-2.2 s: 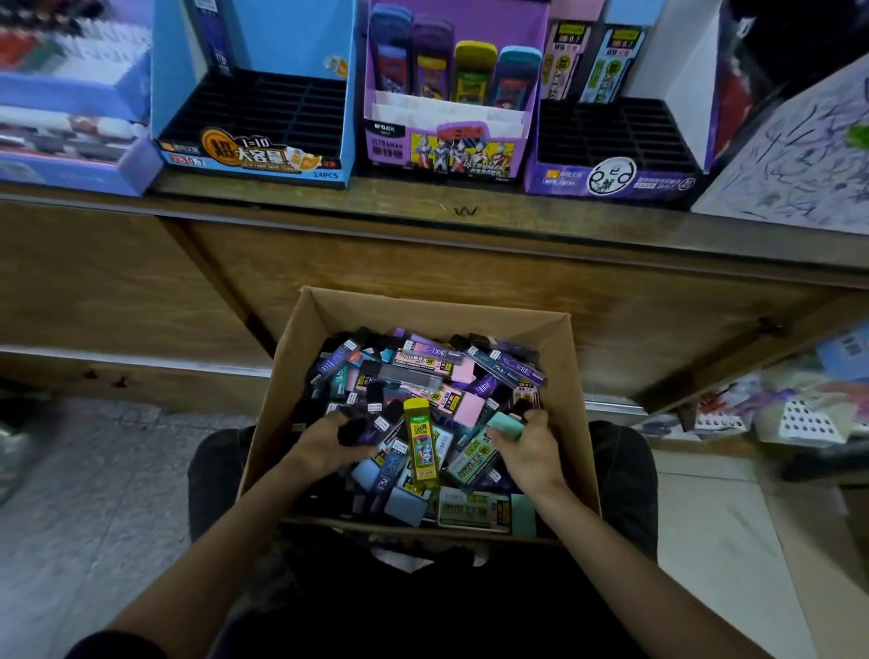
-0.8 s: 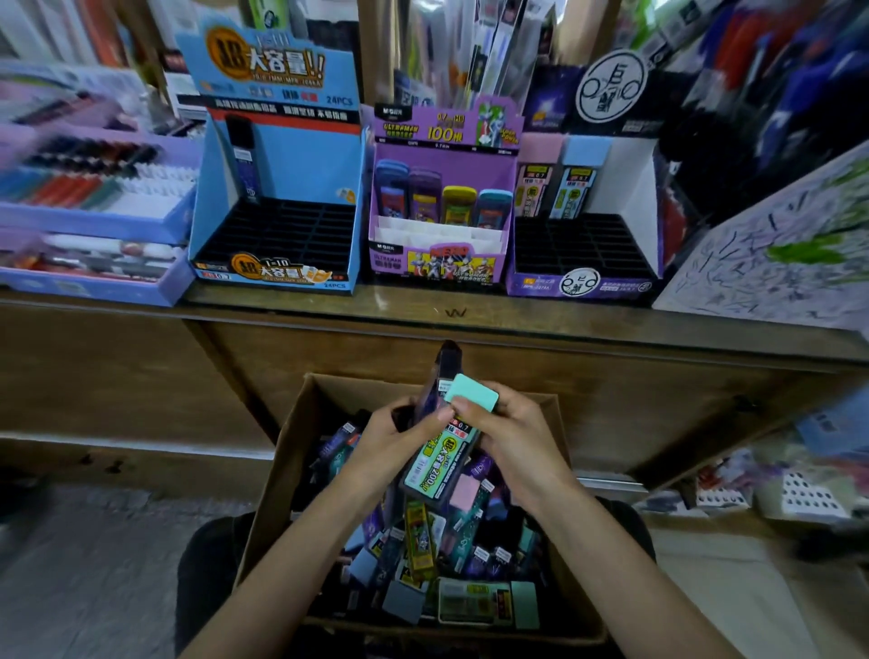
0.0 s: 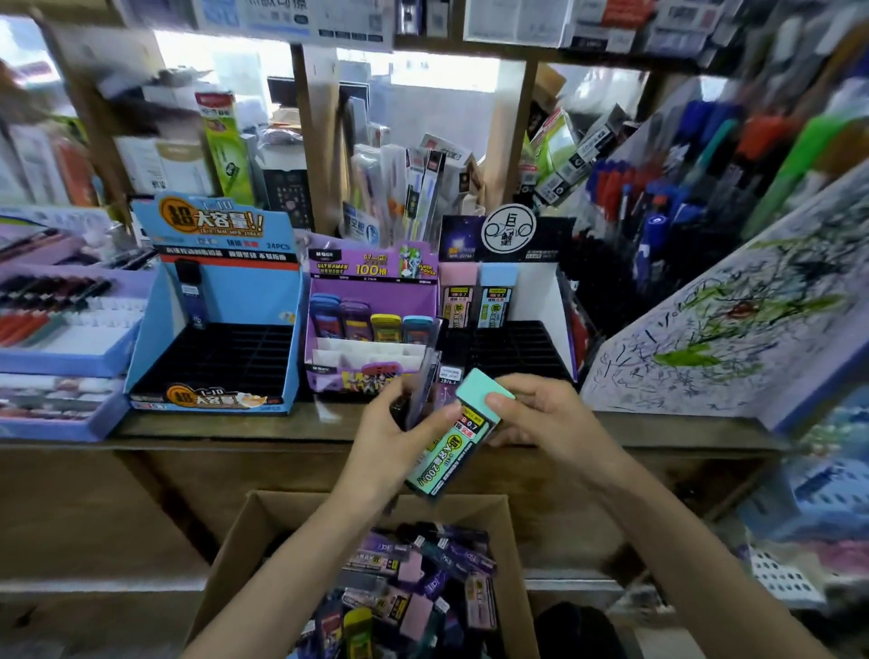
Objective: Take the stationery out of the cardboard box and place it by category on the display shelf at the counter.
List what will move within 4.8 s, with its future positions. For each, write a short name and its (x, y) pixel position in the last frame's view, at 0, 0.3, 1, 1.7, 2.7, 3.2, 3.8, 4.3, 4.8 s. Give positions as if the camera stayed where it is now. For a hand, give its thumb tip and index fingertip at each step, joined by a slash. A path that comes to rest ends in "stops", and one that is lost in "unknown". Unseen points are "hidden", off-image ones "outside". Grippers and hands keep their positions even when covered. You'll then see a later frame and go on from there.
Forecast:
mint-green capped lead case: (458, 435) (547, 279) (530, 296) stops
black-capped pink and blue lead tube: (445, 390) (439, 337) (411, 350) (400, 344) (217, 272) (209, 293) stops
black-capped violet lead tube: (424, 386) (420, 311) (394, 321) (382, 316) (114, 389) (102, 400) (121, 383) (227, 257) (231, 298)
black-capped dark blue lead tube: hidden hidden hidden (359, 416) (86, 481) (77, 490) (94, 474) (105, 465) (136, 439)
left hand: (461, 412)/(446, 390) (444, 337)/(436, 332) (415, 350)/(411, 338) (401, 341)/(404, 331) (112, 383)/(132, 391) (100, 394)/(119, 399) (112, 378)/(140, 379) (90, 354)/(140, 376) (120, 372)/(140, 375)
right hand: (484, 397)/(466, 398) (575, 242)/(563, 245) (536, 271)/(530, 268) (426, 291)/(421, 302) (210, 254)/(218, 248) (200, 280)/(208, 266) (138, 298)/(147, 326) (231, 245)/(230, 239) (226, 287)/(234, 278)

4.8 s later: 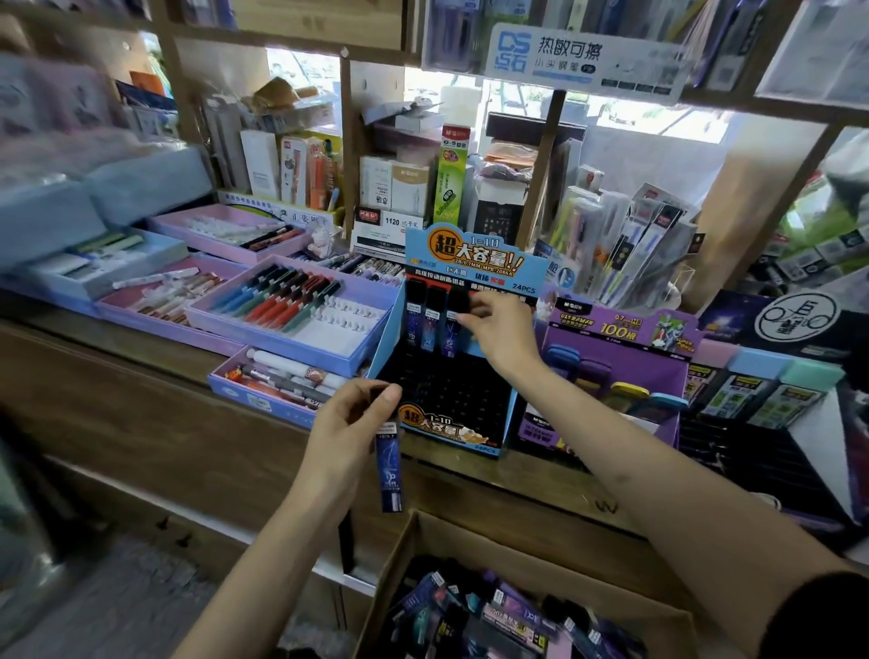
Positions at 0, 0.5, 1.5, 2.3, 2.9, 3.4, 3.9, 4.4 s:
black-capped dark blue lead tube: (388, 455) (405, 415) (469, 325) stops
left hand: (397, 391)/(404, 395) (409, 364)/(413, 363) (442, 428)/(431, 379) (428, 472)/(431, 454) outside/(434, 602) (468, 648)/(450, 602) (479, 634)/(438, 601) (470, 613)/(454, 622)
right hand: (456, 315)/(460, 306) (447, 331)/(437, 336) (476, 312)/(478, 303) (491, 427)/(492, 391) outside/(584, 652) outside/(536, 610) (506, 622)/(514, 618) (507, 633)/(518, 620)

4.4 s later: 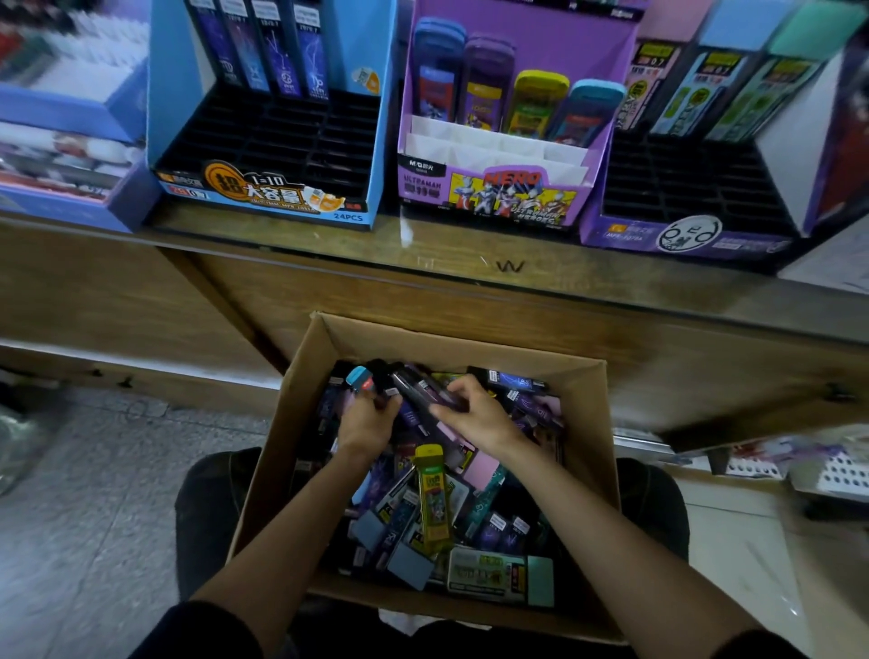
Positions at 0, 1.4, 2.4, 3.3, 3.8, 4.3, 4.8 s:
black-capped teal lead tube: hidden (493, 417) (506, 399) (438, 328) outside (330, 23) (337, 23)
translucent purple lead case: (434, 390) (444, 379) (465, 380) (374, 350) (194, 241) (214, 227) (238, 214)
pink capped lead case: hidden (413, 397) (430, 340) (333, 326) (81, 193) (115, 177) (140, 153)
black-capped indigo lead tube: hidden (412, 439) hidden (325, 395) (144, 293) (172, 283) (194, 270)
black-capped purple lead tube: hidden (468, 370) (435, 366) (334, 335) (136, 217) (172, 217) (191, 196)
left hand: (397, 396)/(385, 405) (404, 380)/(406, 367) (431, 313)/(434, 307) (333, 282)/(344, 275) (105, 145)/(159, 149) (142, 148)/(176, 137) (158, 120)/(205, 124)
right hand: (431, 406)/(445, 394) (465, 411)/(472, 397) (490, 358)/(477, 377) (435, 289)/(438, 274) outside (325, 4)/outside outside

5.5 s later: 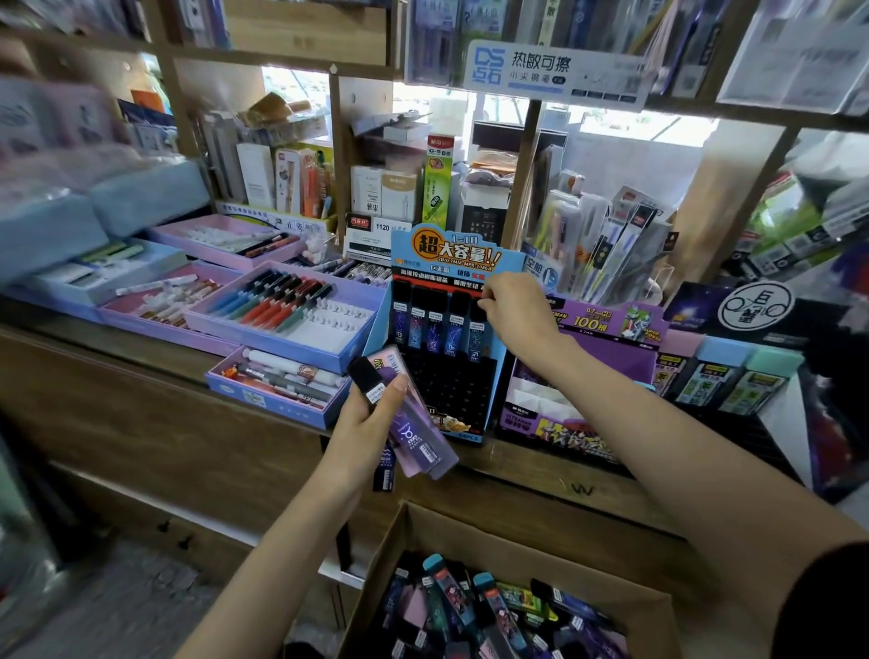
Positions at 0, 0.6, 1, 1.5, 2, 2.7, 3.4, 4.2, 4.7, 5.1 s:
translucent purple lead case: (429, 432) (472, 438) (532, 395) (602, 402) (576, 345) (569, 365) stops
pink capped lead case: (405, 404) (434, 399) (475, 418) (505, 426) (488, 425) (470, 403) (682, 372) (683, 368) (679, 361) (679, 361)
black-capped indigo lead tube: (384, 462) (418, 468) (443, 474) (467, 479) (453, 480) (450, 460) (513, 394) (545, 428) (537, 428) (498, 421)
black-capped purple lead tube: (398, 416) (427, 420) (453, 432) (478, 437) (464, 437) (444, 417) (493, 423) (528, 428) (519, 425) (478, 415)
left hand: (403, 382)/(402, 368) (438, 382)/(444, 379) (465, 389)/(462, 375) (492, 398)/(492, 387) (478, 396)/(477, 384) (461, 380)/(454, 362) (519, 381)/(523, 385) (554, 395)/(565, 384) (550, 388)/(556, 377) (514, 377)/(516, 352)
right hand: (488, 299)/(492, 305) (447, 407)/(441, 400) (534, 380)/(526, 380) (582, 373)/(578, 383) (573, 333)/(575, 321) (487, 383)/(496, 397) (702, 351)/(698, 341) (672, 356)/(675, 337) (693, 329)/(684, 316) (508, 370)/(509, 359)

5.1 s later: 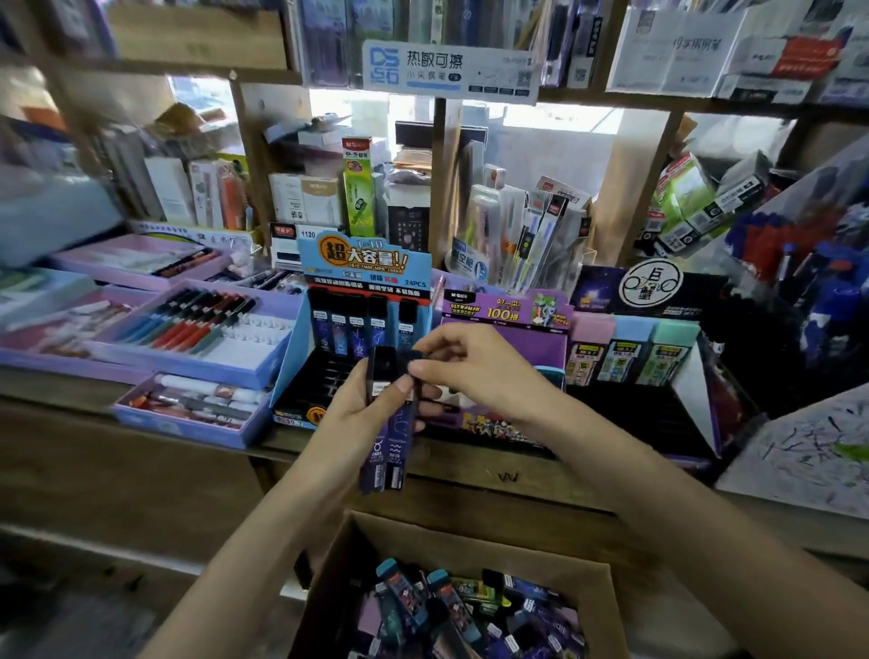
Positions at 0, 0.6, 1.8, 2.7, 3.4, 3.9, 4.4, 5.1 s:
black-capped teal lead tube: (407, 326) (407, 326) (407, 326) (407, 326) (406, 333) (395, 325) (390, 330) (390, 330)
black-capped indigo lead tube: (401, 421) (410, 307) (418, 327) (357, 351) (339, 357) (342, 363) (344, 358) (412, 321)
black-capped purple lead tube: (379, 419) (317, 373) (317, 387) (319, 340) (303, 355) (320, 363) (315, 363) (313, 400)
left hand: (409, 377)/(415, 351) (341, 378)/(340, 370) (339, 388)/(331, 385) (354, 342)/(342, 345) (332, 357)/(323, 363) (340, 361)/(334, 360) (341, 361)/(341, 356) (325, 366)/(310, 366)
right hand: (408, 369)/(409, 359) (406, 277)/(407, 272) (413, 296)/(415, 287) (388, 294)/(384, 283) (408, 301)/(398, 294) (395, 294)/(389, 293) (368, 298)/(372, 279) (398, 291)/(402, 286)

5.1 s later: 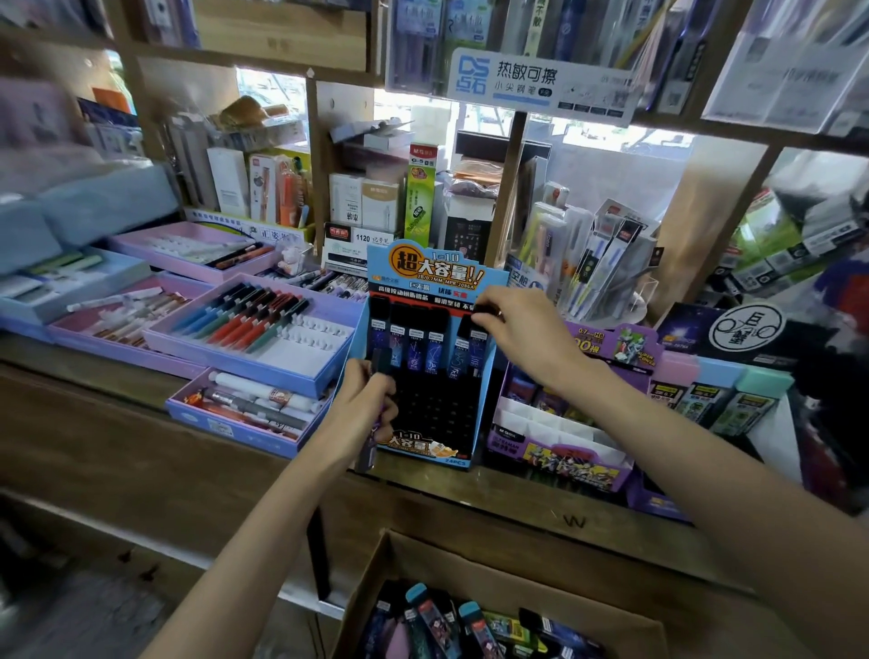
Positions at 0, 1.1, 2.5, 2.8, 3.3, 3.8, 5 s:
black-capped purple lead tube: (372, 414) (384, 377) (375, 335) stops
black-capped grey translucent lead tube: hidden hidden hidden hidden outside outside (520, 636)
left hand: (390, 382)/(378, 380) (399, 366)/(405, 361) (344, 405)/(322, 367) (367, 501)/(365, 474) outside outside (464, 635)/(470, 630)
right hand: (474, 311)/(476, 305) (386, 350)/(388, 337) (376, 322)/(389, 295) (438, 464)/(437, 446) outside outside outside/(518, 654)

